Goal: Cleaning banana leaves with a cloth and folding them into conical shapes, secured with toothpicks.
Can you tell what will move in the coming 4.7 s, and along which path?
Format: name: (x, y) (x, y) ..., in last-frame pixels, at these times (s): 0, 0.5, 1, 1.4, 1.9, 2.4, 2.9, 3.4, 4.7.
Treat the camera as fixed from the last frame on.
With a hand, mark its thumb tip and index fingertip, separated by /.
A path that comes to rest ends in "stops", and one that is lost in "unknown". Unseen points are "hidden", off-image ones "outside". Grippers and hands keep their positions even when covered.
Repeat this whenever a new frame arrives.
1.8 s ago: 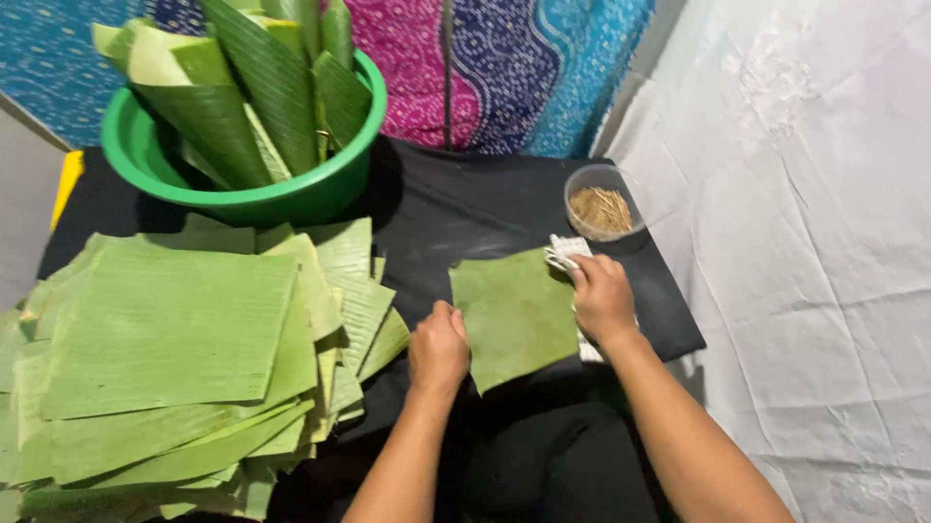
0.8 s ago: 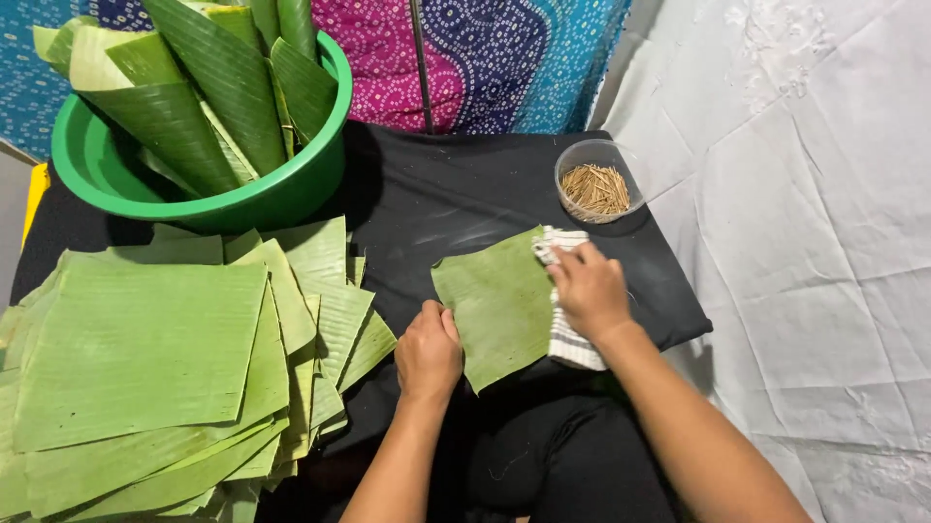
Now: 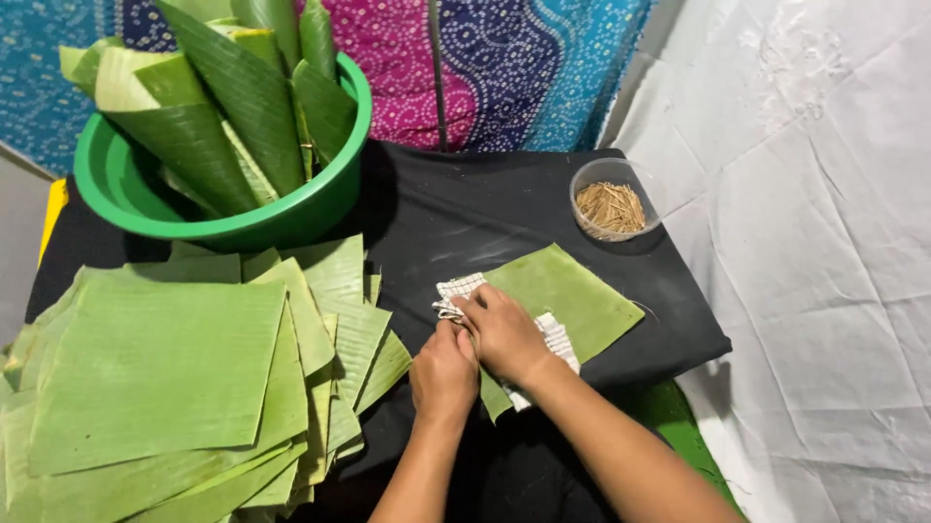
square banana leaf piece: (550, 308) (527, 329) (548, 314) (531, 323) (551, 309) (525, 324) (541, 326) (533, 310) (541, 337)
white checkered cloth: (509, 334) (602, 304) (520, 361) (614, 321) (507, 351) (585, 317) (671, 323) (685, 306) (646, 308)
left hand: (463, 336)/(458, 342) (467, 334)/(460, 344) (463, 331)/(459, 338) (467, 329)/(464, 339) (461, 330)/(459, 341) (467, 329)/(462, 338) (469, 331)/(461, 339) (467, 317)/(465, 319) (469, 337)/(473, 327)
right hand: (463, 319)/(459, 309) (568, 275)/(567, 259) (478, 334)/(473, 316) (586, 289)/(582, 277) (467, 324)/(461, 306) (554, 284)/(556, 277) (624, 282)/(627, 265) (571, 245)/(564, 239) (638, 283)/(644, 254)

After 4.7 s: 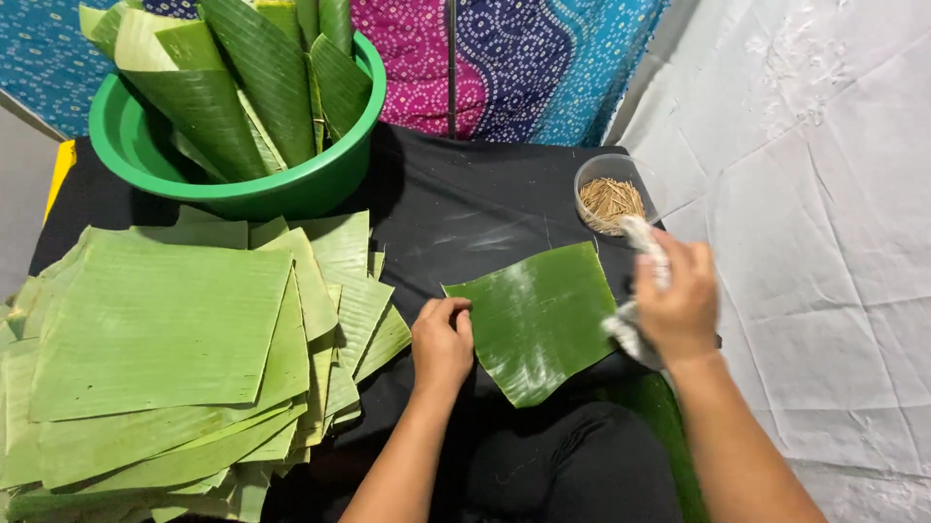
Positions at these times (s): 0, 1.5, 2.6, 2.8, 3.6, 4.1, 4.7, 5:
square banana leaf piece: (535, 320) (557, 301) (520, 314) (528, 320) (559, 296) (530, 319) (528, 315) (543, 315)
white checkered cloth: (640, 293) (513, 327) (552, 311) (603, 304) (536, 321) (602, 306) (595, 314) (652, 309)
right hand: (634, 268)/(641, 241) (489, 305)/(483, 291) (540, 290)/(521, 275) (587, 274)/(579, 260) (510, 295)/(504, 286) (587, 275)/(577, 262) (567, 286)/(562, 273) (615, 276)/(619, 271)

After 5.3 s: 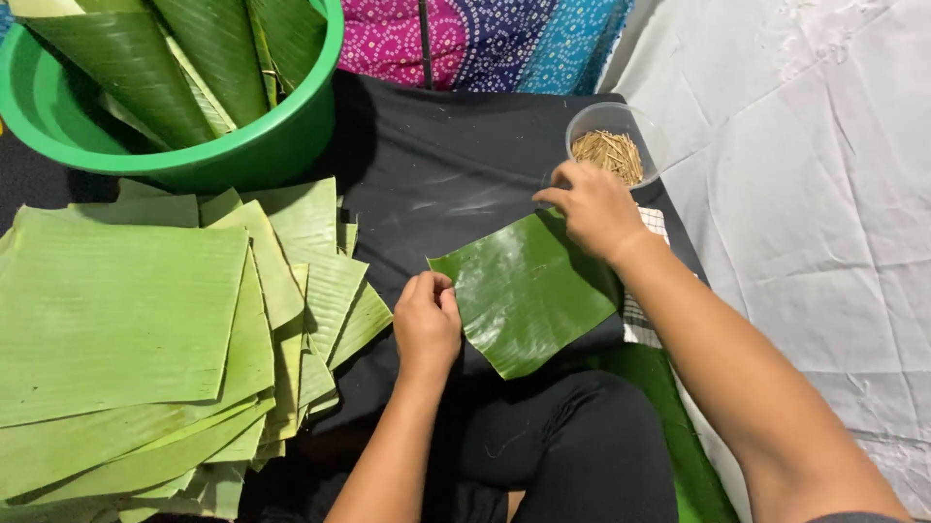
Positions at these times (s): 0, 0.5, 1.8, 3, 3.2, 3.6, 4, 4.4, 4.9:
square banana leaf piece: (525, 292) (529, 294) (531, 290) (526, 296) (542, 248) (525, 322) (522, 326) (527, 325) (550, 326)
left hand: (450, 294)/(449, 290) (449, 297)/(449, 293) (433, 301)/(444, 298) (433, 293)/(428, 282) (436, 291)/(414, 264) (416, 346)/(439, 336) (479, 268)/(445, 247) (514, 269)/(512, 264) (496, 298)/(496, 301)
right hand: (556, 206)/(546, 202) (545, 193)/(548, 202) (566, 199)/(575, 197) (580, 231)/(577, 216) (660, 239)/(652, 226) (616, 370)/(598, 363) (605, 387)/(592, 378) (572, 353)/(570, 348) (599, 338)/(573, 304)

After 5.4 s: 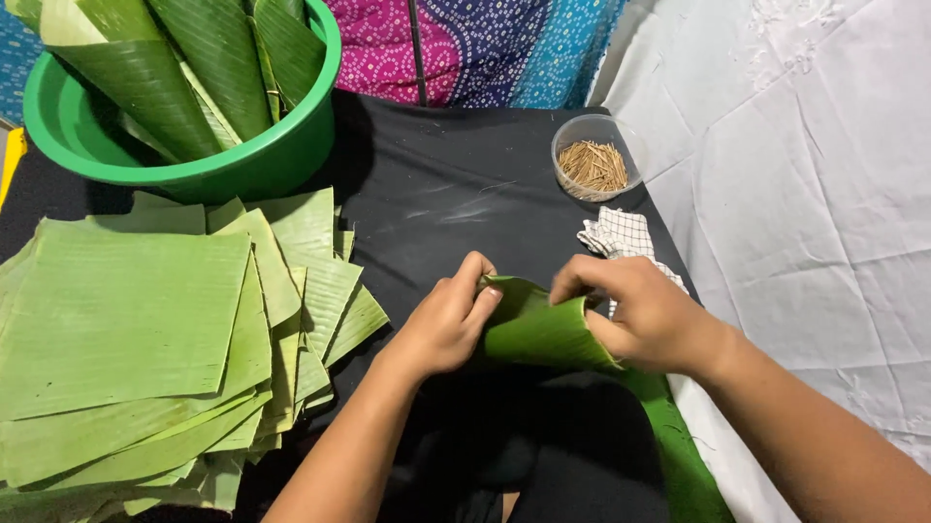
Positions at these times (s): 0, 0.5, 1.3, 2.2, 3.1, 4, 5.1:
square banana leaf piece: (538, 328) (576, 329) (498, 344) (508, 303) (522, 317) (495, 328) (566, 487)
left hand: (489, 286)/(489, 289) (525, 326)/(526, 316) (516, 421)/(542, 357) (456, 345)/(439, 295) (462, 395)/(478, 386) (418, 356)/(416, 350) (546, 401)/(552, 413)
right hand: (568, 312)/(551, 307) (572, 282)/(554, 281) (589, 340)/(546, 282) (619, 266)/(616, 261) (501, 255)/(496, 202) (532, 248)/(524, 243) (538, 449)/(542, 438)

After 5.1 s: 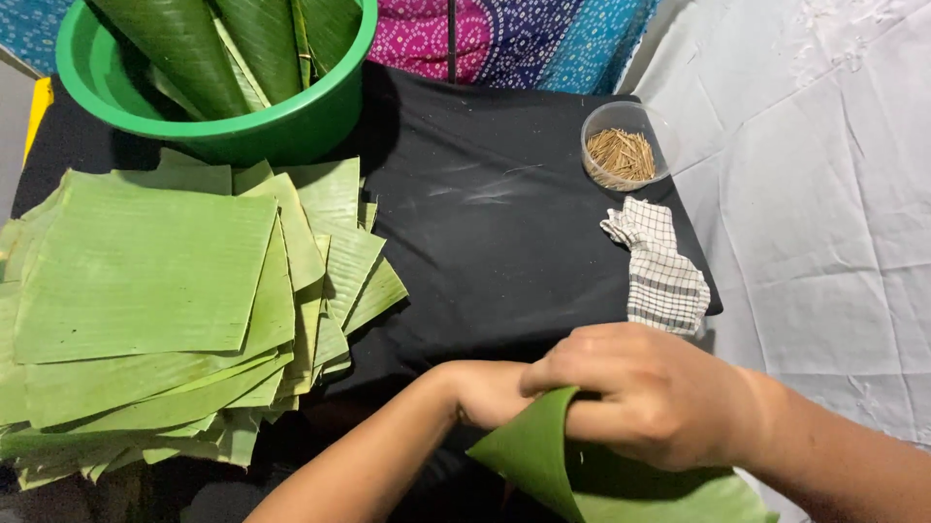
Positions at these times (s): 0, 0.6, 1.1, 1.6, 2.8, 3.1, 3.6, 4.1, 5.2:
square banana leaf piece: (582, 468) (567, 393) (580, 296) (586, 300) (546, 277) (540, 281) (548, 277) (549, 282) (541, 180)
left hand: (560, 385)/(565, 398) (528, 355)/(552, 353) (524, 425)/(527, 292) (516, 368)/(520, 293) (508, 325)/(526, 306) (525, 341)/(532, 312) (531, 343)/(539, 323) (525, 345)/(536, 336) (524, 235)/(541, 229)
right hand: (564, 427)/(567, 416) (588, 360)/(571, 353) (575, 273)/(597, 283) (577, 285)/(593, 288) (526, 344)/(533, 295) (532, 347)/(528, 324) (537, 343)/(534, 329) (531, 346)/(531, 306) (615, 209)/(609, 207)

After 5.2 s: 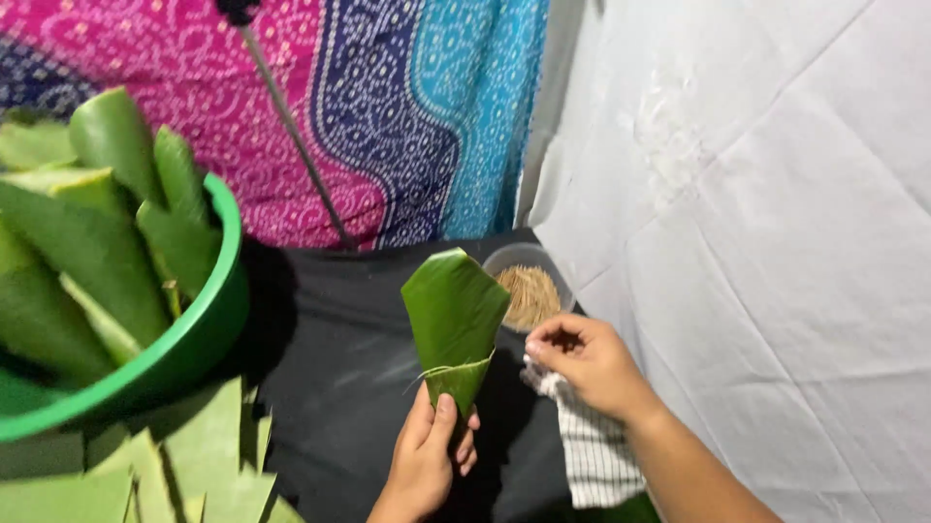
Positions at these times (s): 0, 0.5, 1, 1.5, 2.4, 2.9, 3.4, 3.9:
square banana leaf piece: (454, 327) (463, 209) (462, 211) (476, 290) (503, 453) (525, 459) (534, 471) (535, 492)
wooden toothpick: hidden hidden hidden (509, 363) outside outside outside outside
left hand: (446, 395)/(466, 378) (456, 260)/(475, 258) (457, 265)/(473, 254) (468, 365)/(480, 336) outside/(473, 505) outside/(482, 519) outside outside
right hand: (534, 348)/(528, 345) (535, 278)/(540, 275) (535, 270)/(537, 266) (534, 373)/(520, 362) outside outside outside outside

